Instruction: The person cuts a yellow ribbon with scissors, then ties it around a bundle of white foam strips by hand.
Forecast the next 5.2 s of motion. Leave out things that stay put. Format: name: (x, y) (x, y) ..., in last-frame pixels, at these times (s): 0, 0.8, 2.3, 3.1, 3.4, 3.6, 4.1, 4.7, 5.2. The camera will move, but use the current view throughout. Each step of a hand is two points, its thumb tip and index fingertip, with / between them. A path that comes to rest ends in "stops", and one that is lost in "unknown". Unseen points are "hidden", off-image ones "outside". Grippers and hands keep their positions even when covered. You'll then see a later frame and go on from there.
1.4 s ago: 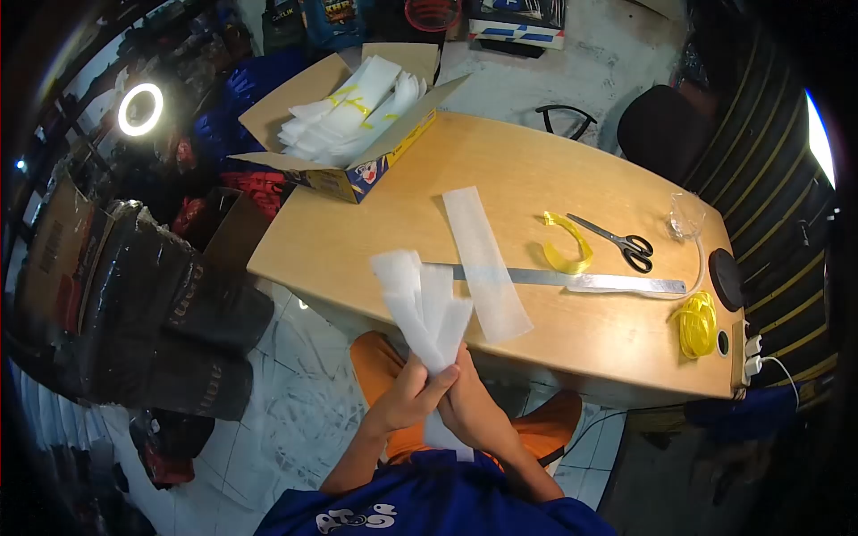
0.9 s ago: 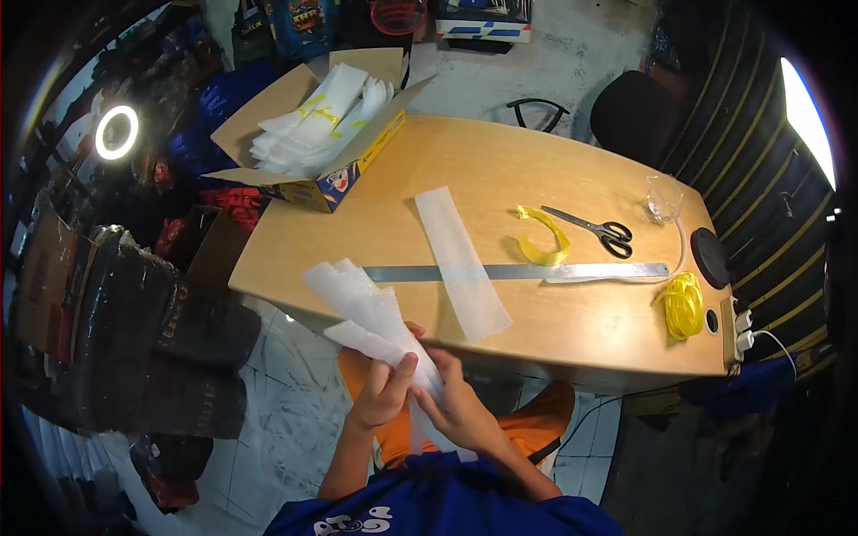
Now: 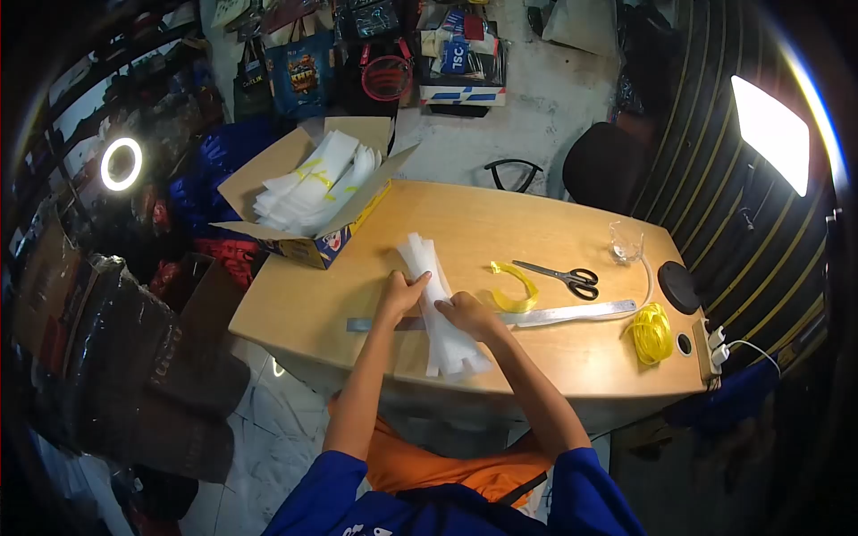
bundle of white foam strips: (437, 306) (442, 299) (395, 339) (432, 337) (436, 343) (442, 344) (455, 359) (457, 380) (353, 455)
cut piece of yellow ribbon: (530, 288) (530, 288) (530, 288) (457, 307) (439, 361) (430, 375) (452, 372) (437, 383) (345, 449)
left hand: (428, 272)/(409, 285) (435, 274)/(435, 283) (389, 327)/(403, 332) (436, 333)/(448, 327) (440, 338)/(450, 323) (451, 359)/(448, 320) (423, 342)/(461, 337) (405, 426)/(377, 380) (342, 457)/(338, 444)
right hand: (436, 306)/(452, 309) (440, 304)/(444, 318) (443, 367)/(448, 332) (459, 327)/(455, 316) (472, 340)/(451, 335) (446, 352)/(454, 341) (440, 367)/(455, 333) (454, 366)/(451, 354) (344, 440)/(347, 425)

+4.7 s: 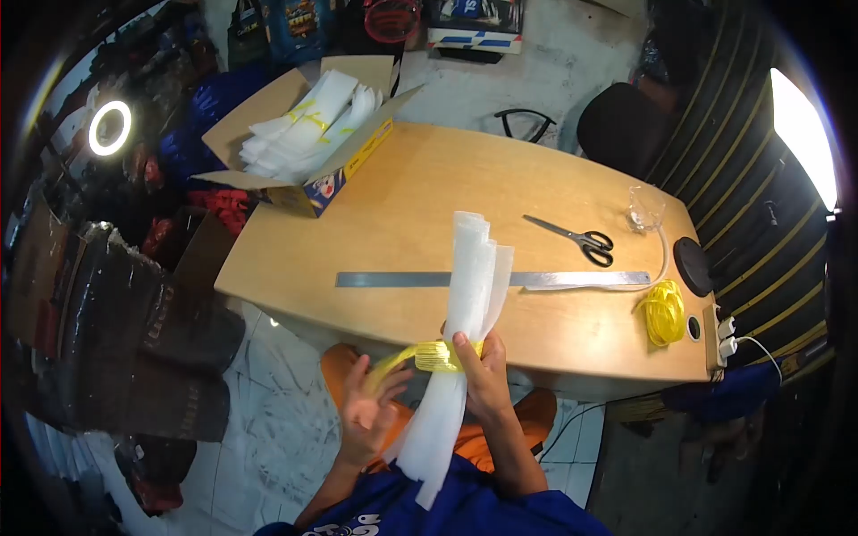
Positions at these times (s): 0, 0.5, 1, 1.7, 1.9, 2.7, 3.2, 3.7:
bundle of white foam strips: (457, 351) (342, 424) (373, 440) (384, 445) (387, 447) (394, 450) (398, 457) (397, 460)
cut piece of yellow ribbon: (434, 355) (332, 419) (366, 435) (385, 435) (386, 435) (405, 440) (402, 445) (401, 448)
left hand: (396, 405)/(366, 349) (330, 426)/(327, 413) (365, 439)/(359, 432) (376, 440)/(374, 436) (380, 439)/(378, 436) (395, 446)/(395, 440) (393, 443)/(390, 440) (394, 447)/(390, 447)
right hand: (454, 336)/(451, 320) (332, 408)/(337, 390) (370, 430)/(372, 418) (392, 445)/(386, 439) (396, 446)/(387, 437) (400, 445)/(399, 441) (405, 455)/(405, 448) (409, 463)/(405, 455)

